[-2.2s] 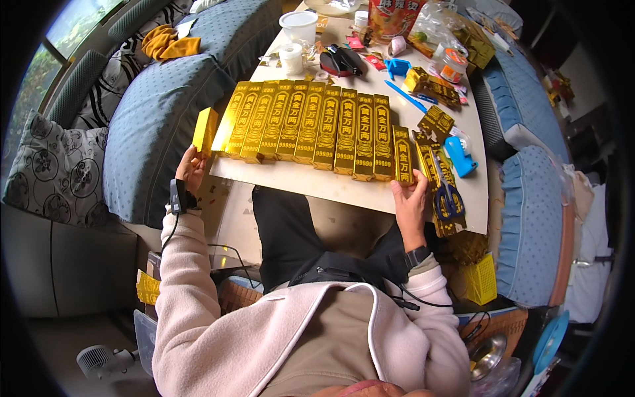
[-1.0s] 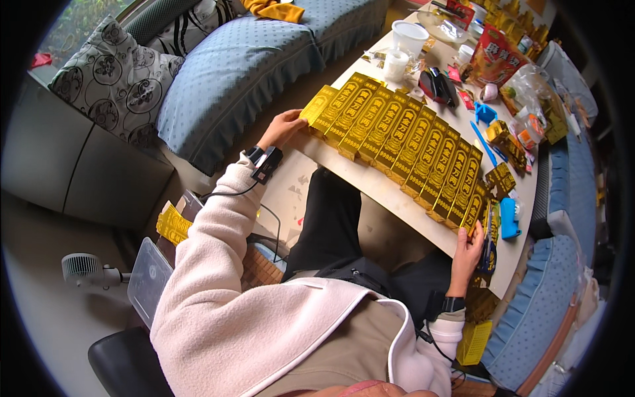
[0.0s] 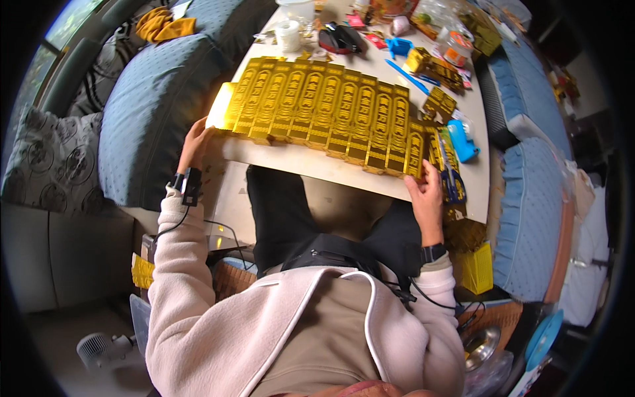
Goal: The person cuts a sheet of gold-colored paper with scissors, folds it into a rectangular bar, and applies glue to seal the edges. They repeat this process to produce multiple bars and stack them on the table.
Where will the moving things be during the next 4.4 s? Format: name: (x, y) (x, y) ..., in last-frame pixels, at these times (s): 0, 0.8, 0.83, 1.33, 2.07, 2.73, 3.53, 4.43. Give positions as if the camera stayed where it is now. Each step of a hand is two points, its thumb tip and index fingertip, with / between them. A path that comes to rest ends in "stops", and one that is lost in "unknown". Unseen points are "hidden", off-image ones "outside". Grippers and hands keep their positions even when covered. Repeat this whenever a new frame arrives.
blue-handled scissors: (449, 177) (447, 172) (447, 169) (445, 157) (443, 154) hidden hidden hidden
flat gold printed paper sheet: (442, 162) (438, 164) (437, 163) (437, 147) (437, 144) hidden hidden hidden
left hand: (212, 124)/(212, 116) (206, 154)/(201, 140) (208, 154)/(203, 139) (218, 153)/(211, 138) (223, 145)/(209, 140) (215, 143)/(210, 137) unknown
right hand: (408, 178)/(423, 161) (442, 191)/(447, 176) (439, 192)/(445, 176) (435, 178)/(439, 161) (438, 124)/(439, 111) (271, 55)/(271, 44) (266, 69)/(266, 50) (286, 66)/(287, 48)

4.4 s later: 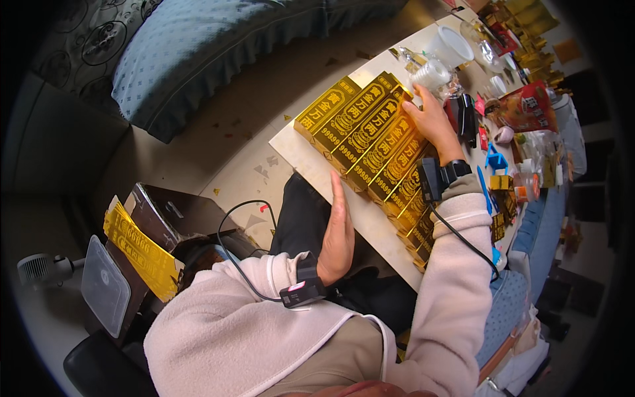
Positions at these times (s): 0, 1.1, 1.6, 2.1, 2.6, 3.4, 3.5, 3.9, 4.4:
right hand: (404, 102)/(415, 83) (405, 105)/(415, 87) (406, 106)/(415, 89) (413, 109)/(423, 90) (414, 114)/(425, 95) (425, 118)/(436, 100) (430, 123)/(441, 105) (430, 136)/(441, 117) (429, 135)/(441, 116)

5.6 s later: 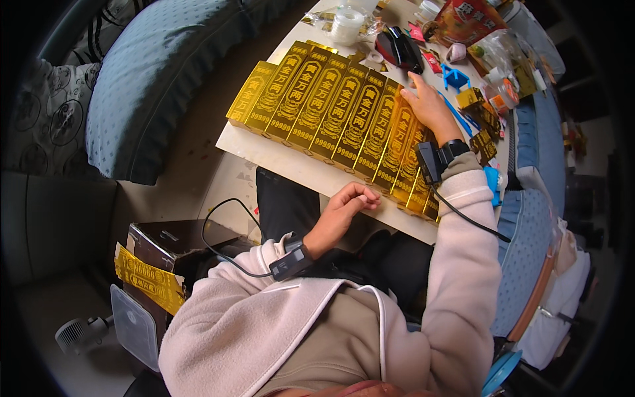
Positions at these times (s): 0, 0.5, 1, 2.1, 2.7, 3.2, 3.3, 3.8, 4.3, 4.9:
left hand: (364, 197)/(372, 197) (372, 198)/(377, 197) (370, 196)/(378, 196) (385, 206)/(391, 212) (382, 215)/(389, 221) (394, 209)/(410, 190) (397, 211)/(415, 187) (394, 204)/(406, 186) stops
right hand: (402, 89)/(410, 72) (404, 91)/(410, 74) (403, 92)/(410, 75) (419, 98)/(422, 84) (443, 165)/(455, 135) (416, 222)/(441, 196) (413, 218)/(437, 193) (408, 208)/(430, 186) stops

